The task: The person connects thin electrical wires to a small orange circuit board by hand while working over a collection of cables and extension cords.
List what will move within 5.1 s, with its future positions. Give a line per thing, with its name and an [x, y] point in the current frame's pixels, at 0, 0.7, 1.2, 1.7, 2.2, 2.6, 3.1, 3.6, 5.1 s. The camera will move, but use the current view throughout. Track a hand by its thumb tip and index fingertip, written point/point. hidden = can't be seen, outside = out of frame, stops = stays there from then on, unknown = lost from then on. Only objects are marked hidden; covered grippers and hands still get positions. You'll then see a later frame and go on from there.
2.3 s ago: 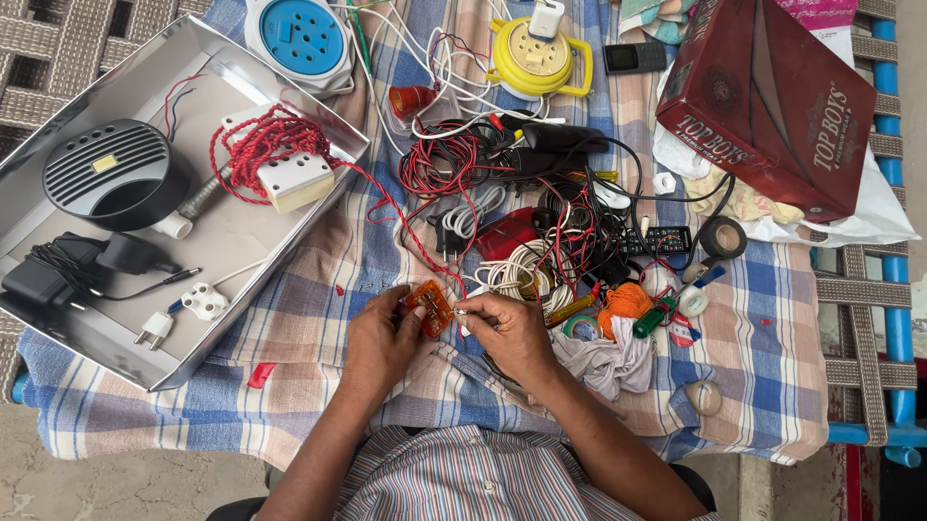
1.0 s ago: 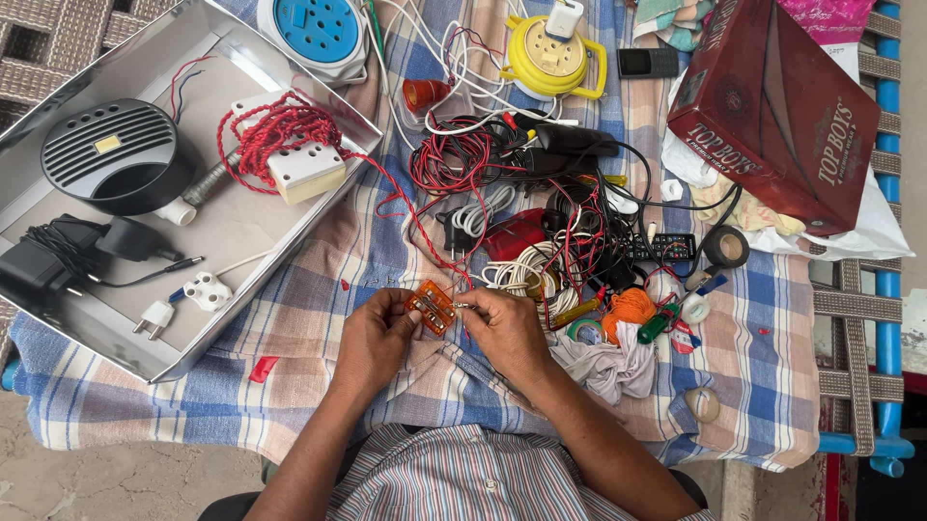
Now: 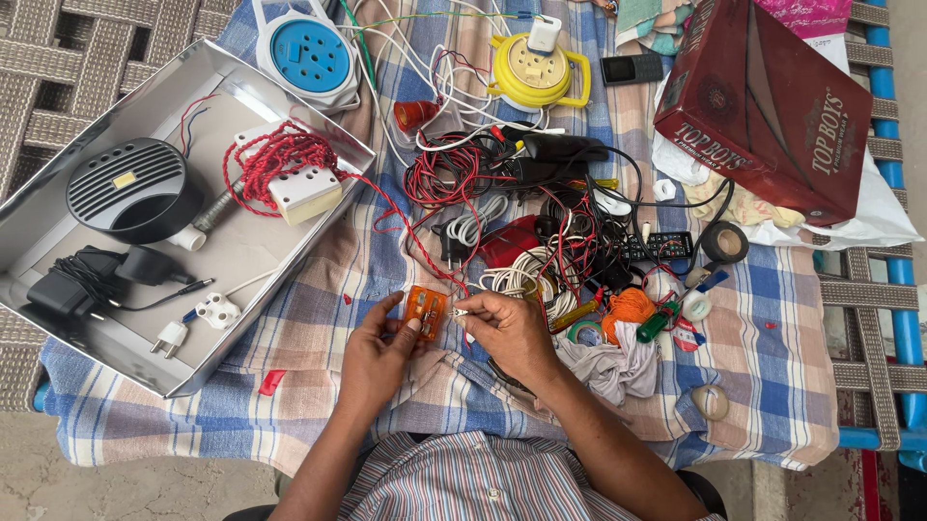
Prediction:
left hand: [417, 323]/[407, 296] [437, 334]/[408, 293] [437, 338]/[416, 297] [427, 326]/[418, 298] [429, 325]/[419, 297] [432, 325]/[423, 294] [432, 328]/[423, 296] stops
right hand: [461, 320]/[456, 306] [449, 323]/[443, 308] [441, 327]/[437, 311] [439, 328]/[432, 310] [442, 324]/[437, 314] [440, 326]/[436, 305] [441, 326]/[436, 313] stops

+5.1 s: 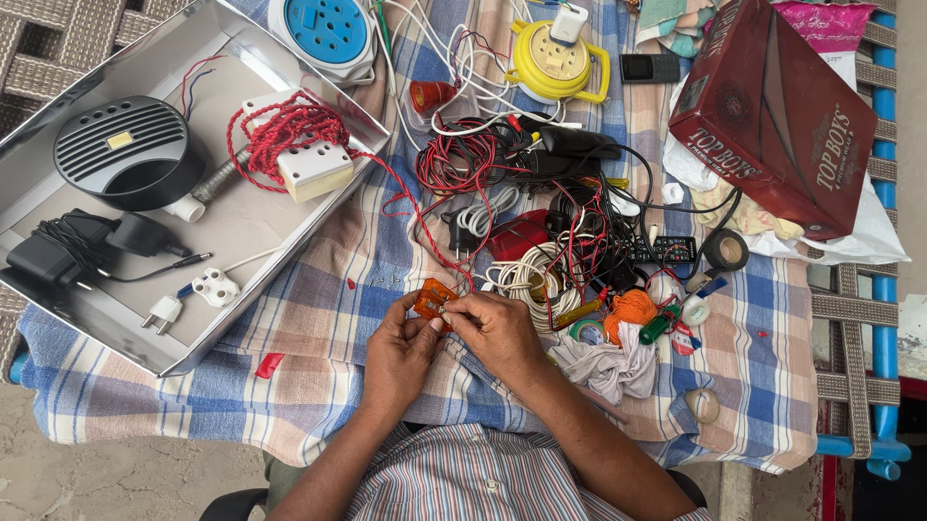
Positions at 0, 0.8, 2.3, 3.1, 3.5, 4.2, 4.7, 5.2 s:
left hand: [437, 325]/[426, 296] [437, 328]/[427, 294] [437, 324]/[427, 288] [434, 310]/[426, 296] [430, 308]/[431, 297] [429, 310]/[431, 296] [432, 316]/[432, 297] [437, 320]/[431, 299]

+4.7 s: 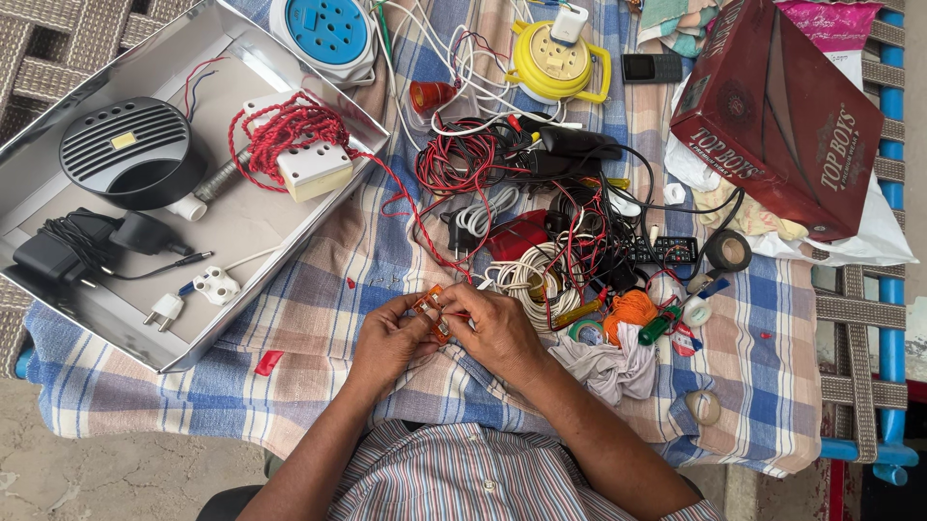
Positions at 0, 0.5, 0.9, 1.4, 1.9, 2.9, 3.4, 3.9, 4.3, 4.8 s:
left hand: [431, 315]/[431, 296] [436, 318]/[430, 298] [430, 319]/[425, 295] [428, 321]/[425, 296] [433, 313]/[428, 296] [430, 310]/[428, 306] [424, 313]/[401, 296] [444, 321]/[449, 311] [438, 316]/[446, 303] [428, 311]/[440, 304]
right hand: [446, 314]/[444, 299] [443, 323]/[438, 309] [445, 323]/[443, 309] [453, 321]/[451, 308] [451, 322]/[448, 312] [445, 320]/[440, 310] [461, 320]/[455, 309] [462, 322]/[454, 301] [461, 325]/[462, 303] [458, 327]/[460, 307]

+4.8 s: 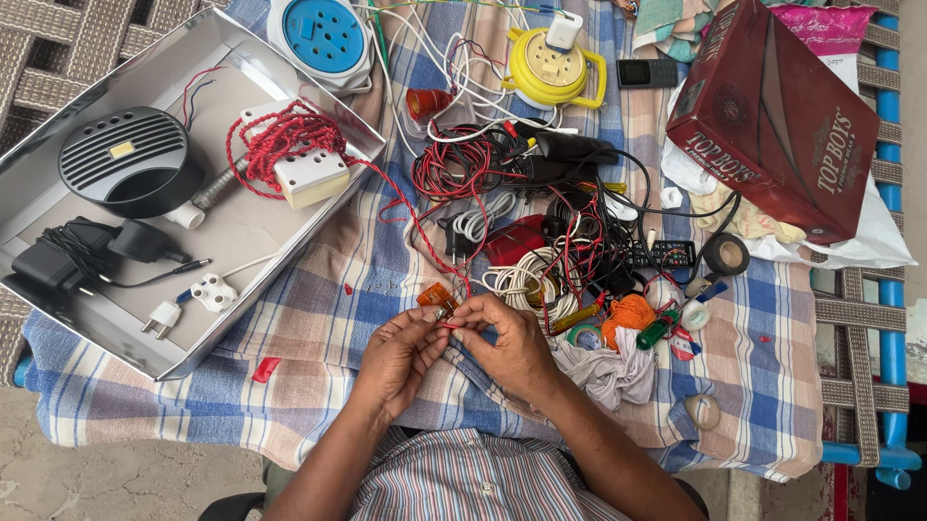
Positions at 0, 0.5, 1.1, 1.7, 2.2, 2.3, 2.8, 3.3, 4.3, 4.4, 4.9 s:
left hand: [428, 317]/[439, 310] [430, 322]/[445, 319] [433, 318]/[442, 316] [430, 314]/[445, 317] [431, 318]/[440, 321] [432, 321]/[440, 323] [435, 326]/[443, 328] [443, 336]/[447, 327] [443, 335]/[450, 324] [443, 335]/[449, 323] [443, 330]/[447, 316]
right hand: [457, 332]/[459, 312] [460, 324]/[463, 304] [455, 330]/[448, 316] [457, 323]/[459, 303] [451, 322]/[455, 300] [451, 321]/[454, 301] [452, 323]/[440, 314] [456, 324]/[449, 317] stops

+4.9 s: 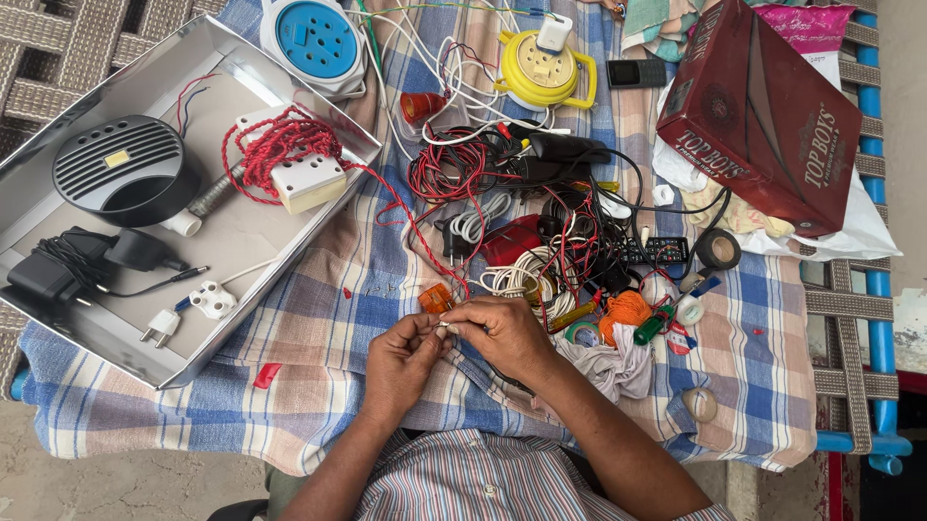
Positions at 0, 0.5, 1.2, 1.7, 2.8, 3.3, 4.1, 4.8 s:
left hand: [440, 333]/[444, 319] [440, 301]/[424, 297] [431, 311]/[429, 295] [425, 312]/[429, 300] [427, 313]/[426, 306] stops

